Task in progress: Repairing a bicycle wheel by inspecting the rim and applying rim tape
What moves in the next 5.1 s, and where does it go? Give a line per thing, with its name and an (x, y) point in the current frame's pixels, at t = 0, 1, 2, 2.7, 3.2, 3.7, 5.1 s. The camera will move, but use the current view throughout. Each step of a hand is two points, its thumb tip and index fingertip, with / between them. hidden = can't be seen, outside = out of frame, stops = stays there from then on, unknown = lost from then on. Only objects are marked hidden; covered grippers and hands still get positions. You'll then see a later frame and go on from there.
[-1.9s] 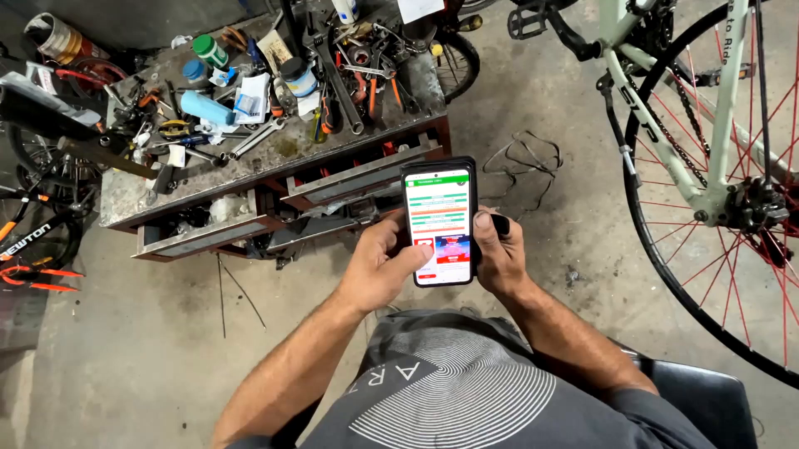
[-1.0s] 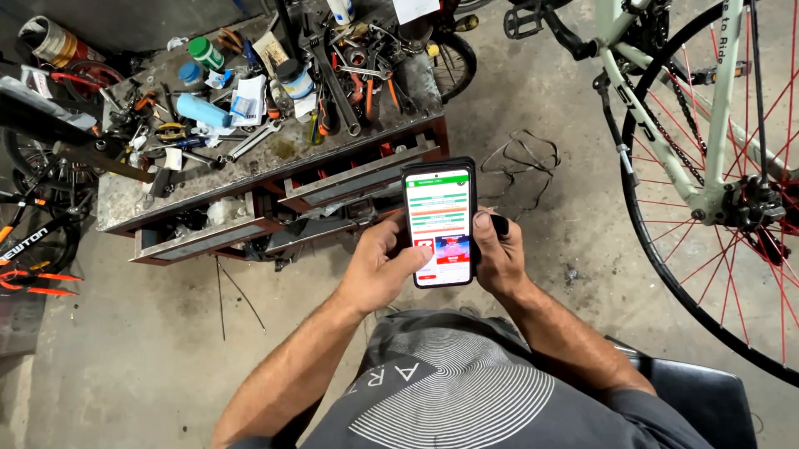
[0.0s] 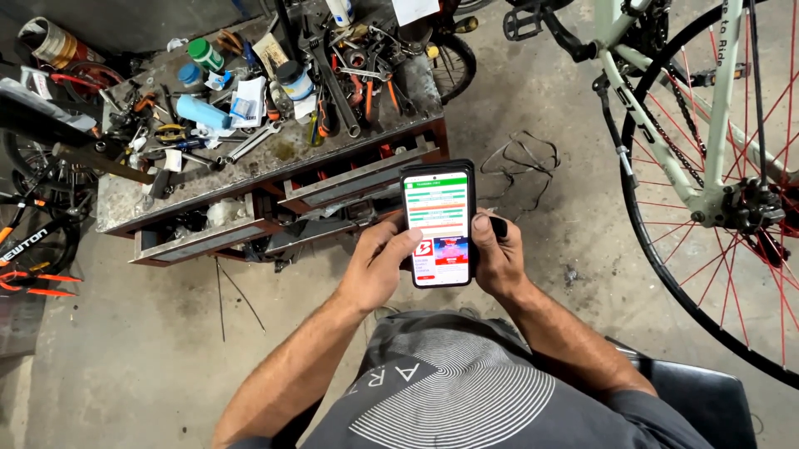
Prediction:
black smartphone: (438, 224) (438, 223) (438, 235) (448, 233) (454, 228) (439, 223) (339, 152)
small black tool with metal tip: (498, 227) (498, 225) (499, 236) (509, 235) (515, 233) (497, 227) (380, 164)
left hand: (435, 227)/(428, 255) (425, 224)/(418, 254) (431, 231)/(430, 262) (454, 253)/(449, 257) (446, 242)/(446, 257) (436, 224)/(421, 252) (326, 213)/(346, 157)
right hand: (478, 216)/(460, 249) (475, 213)/(460, 248) (480, 224)/(467, 258) (490, 223)/(474, 259) (493, 217)/(476, 257) (480, 217)/(470, 251) (362, 146)/(350, 178)

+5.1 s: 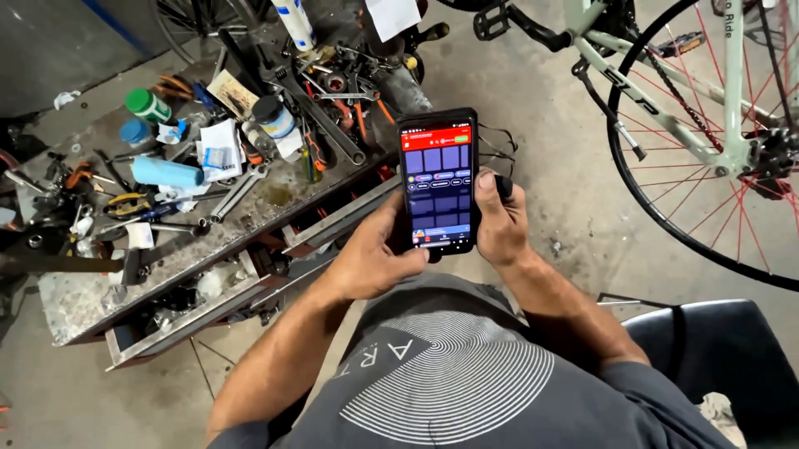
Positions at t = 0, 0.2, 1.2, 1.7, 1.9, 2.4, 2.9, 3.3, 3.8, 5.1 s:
black smartphone: (438, 183) (419, 183) (421, 169) (506, 153) (530, 156) (580, 159) (593, 162) (598, 164) stops
small black tool with metal tip: (503, 186) (482, 186) (486, 179) (570, 160) (597, 162) (644, 164) (662, 165) (659, 169) (654, 166) (648, 170)
left hand: (434, 252)/(436, 187) (409, 252)/(417, 186) (408, 208)/(423, 186) (505, 196)/(501, 191) (509, 176)/(491, 213) (576, 190)/(559, 213) (591, 182)/(565, 219) (620, 175)/(585, 219) (632, 165)/(606, 221) (636, 170)/(604, 217)
right hand: (478, 171)/(464, 208) (453, 168)/(441, 208) (461, 162)/(437, 191) (552, 148)/(528, 181) (577, 146)/(552, 183) (623, 149)/(595, 186) (641, 149)/(613, 190) (640, 151)/(615, 195) (638, 154)/(607, 187) (633, 161)/(606, 195)

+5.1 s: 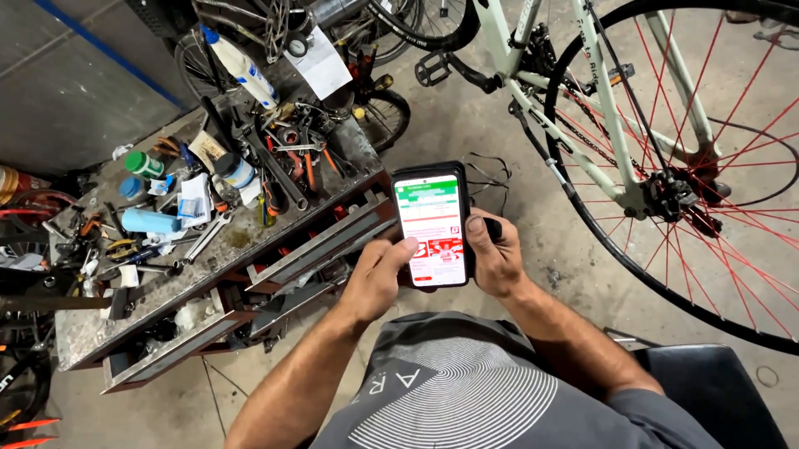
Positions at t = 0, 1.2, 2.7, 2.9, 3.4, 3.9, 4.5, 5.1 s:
left hand: (437, 238)/(418, 280) (431, 249)/(410, 285) (436, 231)/(413, 275) (440, 228)/(416, 271) (438, 230)/(418, 269) (437, 221)/(420, 268) stops
right hand: (473, 221)/(457, 252) (465, 220)/(451, 253) (479, 209)/(461, 242) stops

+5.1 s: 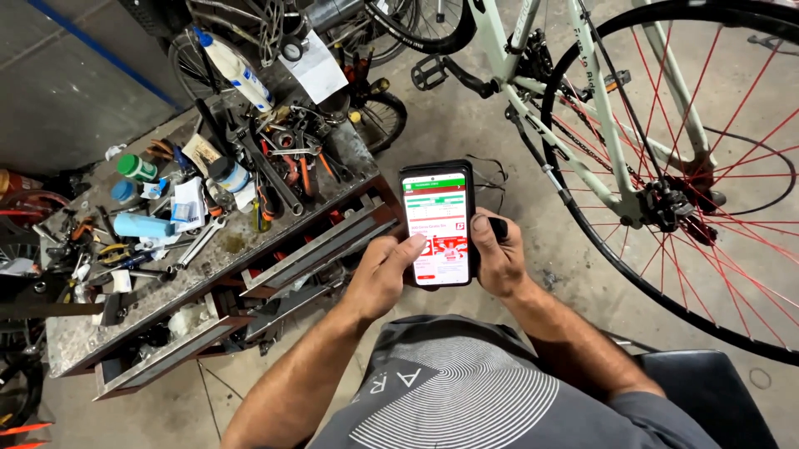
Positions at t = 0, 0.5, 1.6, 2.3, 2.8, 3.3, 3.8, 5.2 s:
black smartphone: (437, 224) (435, 221) (407, 220) (314, 230) (236, 248) (208, 261) (276, 229) (428, 249)
small black tool with metal tip: (498, 228) (496, 224) (461, 220) (372, 232) (274, 253) (328, 230) (298, 232) (471, 281)
left hand: (437, 229)/(415, 282) (426, 233)/(415, 274) (401, 228)/(398, 268) (307, 240)/(311, 291) (226, 279)/(263, 255) (201, 305)/(233, 266) (277, 295)/(284, 230) (412, 212)/(442, 243)
right hand: (477, 215)/(462, 252) (476, 209)/(455, 245) (437, 204)/(425, 248) (348, 217)/(349, 256) (249, 238)/(256, 271) (331, 239)/(319, 256) (282, 238)/(297, 275) (451, 265)/(443, 256)

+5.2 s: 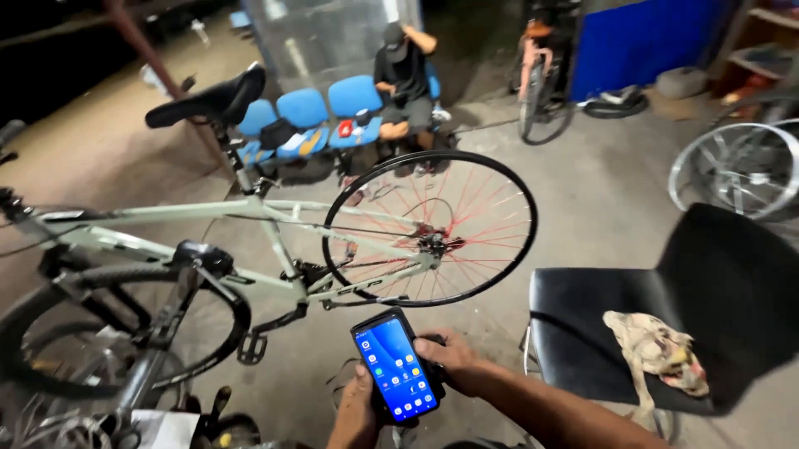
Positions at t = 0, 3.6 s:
right hand: (415, 344)/(406, 357) outside

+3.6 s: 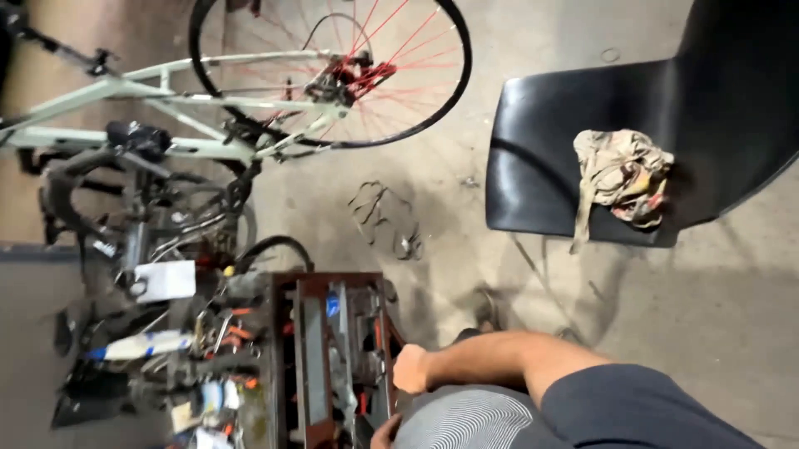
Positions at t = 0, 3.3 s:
right hand: (403, 386)/(410, 386) (505, 12)/(505, 16)

